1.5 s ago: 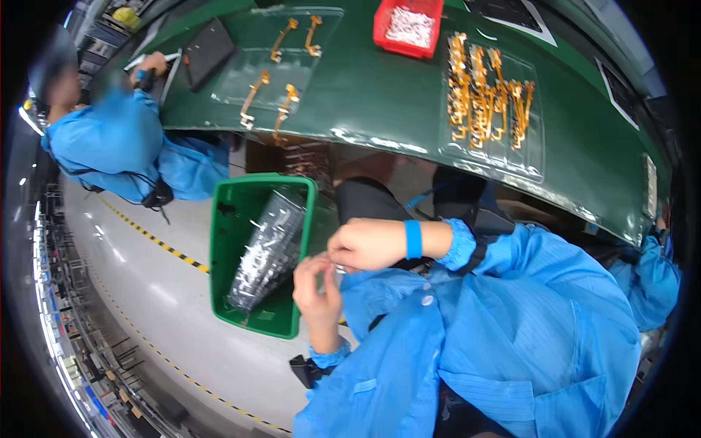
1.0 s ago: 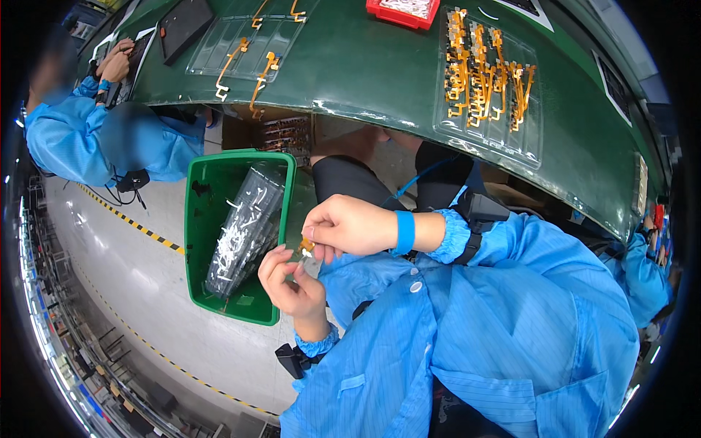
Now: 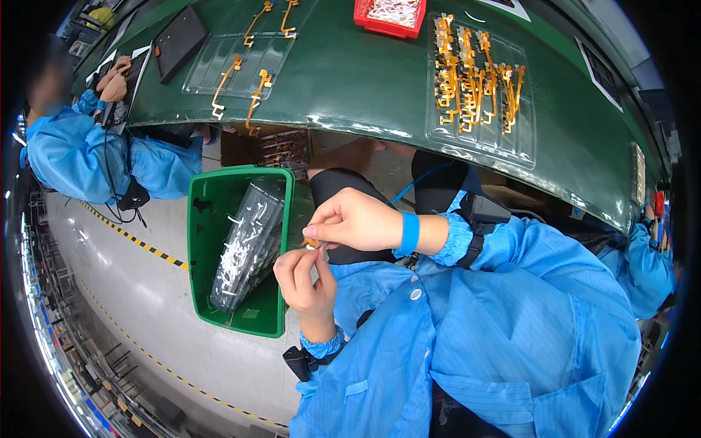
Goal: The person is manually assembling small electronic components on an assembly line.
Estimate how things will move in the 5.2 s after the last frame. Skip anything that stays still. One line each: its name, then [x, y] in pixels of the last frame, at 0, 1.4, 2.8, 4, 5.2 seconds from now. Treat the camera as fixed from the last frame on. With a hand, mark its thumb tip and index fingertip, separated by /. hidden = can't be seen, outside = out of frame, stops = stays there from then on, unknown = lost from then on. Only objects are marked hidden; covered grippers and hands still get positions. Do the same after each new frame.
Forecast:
orange flex cable: [311, 243] [323, 244] [331, 236] [318, 237] [333, 237]
left hand: [316, 250]/[313, 251] [263, 265]/[253, 261] [308, 246]/[299, 243] [281, 250]/[291, 228] [331, 245]/[327, 237]
right hand: [308, 235]/[310, 240] [325, 232]/[328, 238] [344, 240]/[339, 242] [338, 231]/[332, 239] [348, 244]/[340, 241]

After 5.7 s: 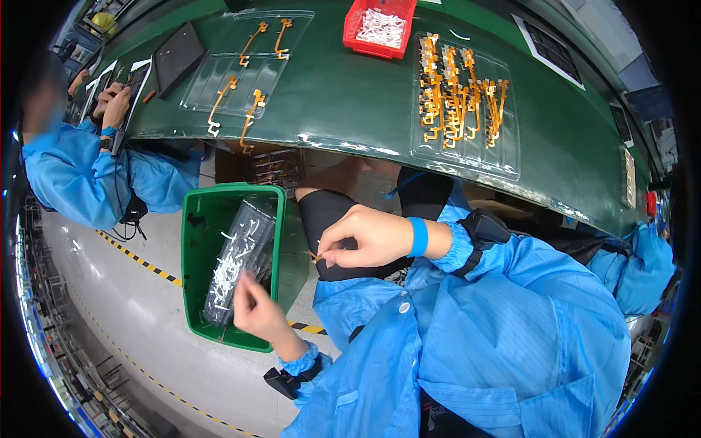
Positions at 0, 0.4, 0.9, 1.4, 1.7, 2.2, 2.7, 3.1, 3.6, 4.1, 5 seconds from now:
orange flex cable: [315, 256] [300, 260] [316, 269] [327, 260] [332, 252] [330, 253] [334, 250] [327, 245] [331, 251] [331, 241] [328, 203]
left hand: [250, 280]/[244, 272] [247, 285]/[247, 286] [308, 271]/[316, 267] [313, 267]/[320, 263] [321, 260]/[324, 258] [320, 260]/[321, 257] [322, 255]/[323, 252] [322, 257]/[319, 248] [323, 263]/[318, 254] [250, 276]/[244, 270] [311, 218]/[315, 201]
right hand: [333, 261]/[326, 258] [320, 263]/[314, 264] [337, 270]/[332, 270] [342, 264]/[339, 269] [338, 266]/[340, 264] [336, 264]/[337, 264] [339, 263]/[339, 263] [339, 262]/[338, 258] [347, 268]/[343, 262] [339, 256]/[333, 255] [353, 222]/[346, 213]

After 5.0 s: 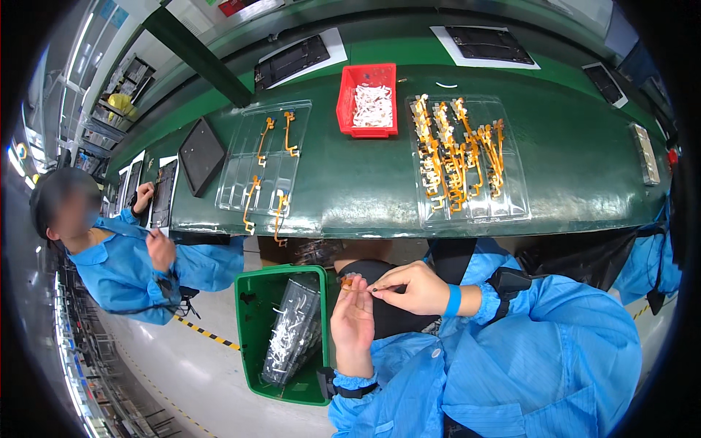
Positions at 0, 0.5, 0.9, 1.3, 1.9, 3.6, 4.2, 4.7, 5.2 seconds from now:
orange flex cable: [355, 285] [321, 293] [185, 224] [221, 197] [227, 203] [224, 192] stops
left hand: [346, 293]/[348, 278] [284, 276]/[281, 261] [184, 221]/[186, 212] [222, 189]/[221, 182] [227, 188]/[224, 179] [481, 185]/[474, 184] [485, 180]/[476, 179] [481, 162]/[472, 163] [488, 159]/[479, 154]
right hand: [380, 295]/[374, 287] [359, 298]/[346, 286] [395, 259]/[390, 252] [401, 247]/[400, 240] [386, 246]/[387, 236] [497, 204]/[497, 174] [497, 202]/[495, 176] [500, 200]/[499, 181] [501, 197]/[499, 176]

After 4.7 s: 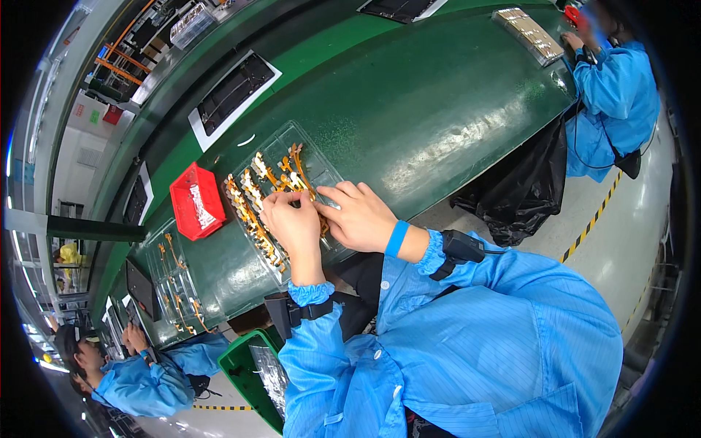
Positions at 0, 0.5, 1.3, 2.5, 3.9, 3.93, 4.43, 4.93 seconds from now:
orange flex cable: [300, 186] hidden hidden [298, 190] [281, 288] [280, 291] [277, 323] [289, 324]
left hand: [304, 195]/[297, 200] [310, 186]/[303, 184] [313, 177]/[309, 175] [299, 200]/[293, 202] [278, 288]/[280, 288] [279, 294]/[280, 294] [282, 331]/[282, 323] [286, 326]/[292, 325]
right hand: [332, 223]/[321, 207] [339, 214]/[327, 196] [347, 197]/[337, 177] [332, 230]/[314, 207] [288, 268]/[281, 274] [285, 270]/[277, 278] [278, 317]/[275, 313] [282, 314]/[289, 319]

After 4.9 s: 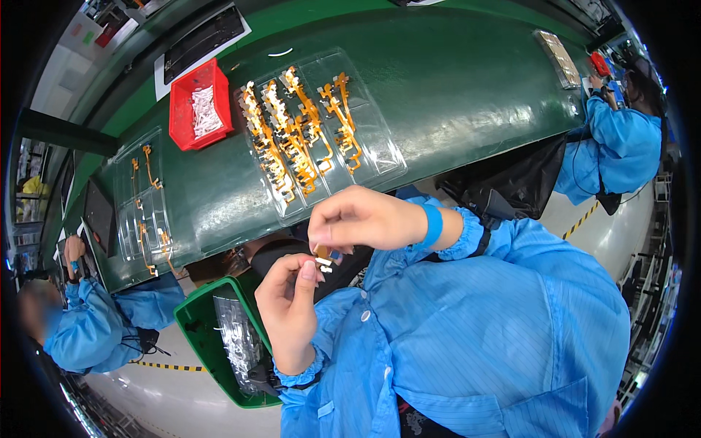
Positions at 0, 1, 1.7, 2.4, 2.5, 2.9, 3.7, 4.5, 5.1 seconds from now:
orange flex cable: [323, 256] [320, 268] [250, 309] [253, 351] [255, 349] [254, 346] [248, 343] [247, 332] [241, 338]
left hand: [311, 262]/[315, 262] [308, 261]/[304, 263] [241, 364]/[232, 365] [258, 355]/[251, 358] [259, 354]/[253, 358] [260, 351]/[257, 355] [258, 341]/[258, 340] [254, 337]/[258, 335] [244, 367]/[230, 369]
right hand: [317, 243]/[318, 253] [321, 259]/[323, 270] [247, 301]/[251, 308] [246, 347]/[253, 349] [249, 346]/[256, 349] [246, 345]/[256, 346] [253, 347]/[256, 339] [249, 336]/[254, 333] [237, 334]/[241, 334]

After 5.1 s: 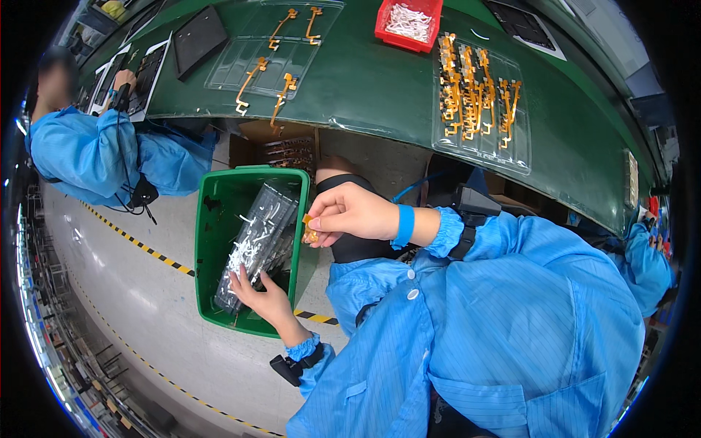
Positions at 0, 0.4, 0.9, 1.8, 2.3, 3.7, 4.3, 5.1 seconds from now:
orange flex cable: [309, 230] [318, 235] [320, 233] [316, 231] [329, 234] [339, 228] [329, 228] [342, 220]
left hand: [258, 272]/[238, 267] [305, 253]/[312, 253] [307, 235]/[301, 230] [244, 276]/[239, 284] [313, 246]/[322, 238] [337, 234]/[335, 227] [285, 253]/[290, 247] [333, 225]/[339, 225]
right hand: [311, 223]/[308, 227] [325, 222]/[321, 213] [333, 237]/[333, 240] [327, 230]/[326, 235] [341, 229]/[337, 233] [351, 232]/[350, 235] [347, 231]/[341, 234] [354, 229]/[357, 237]

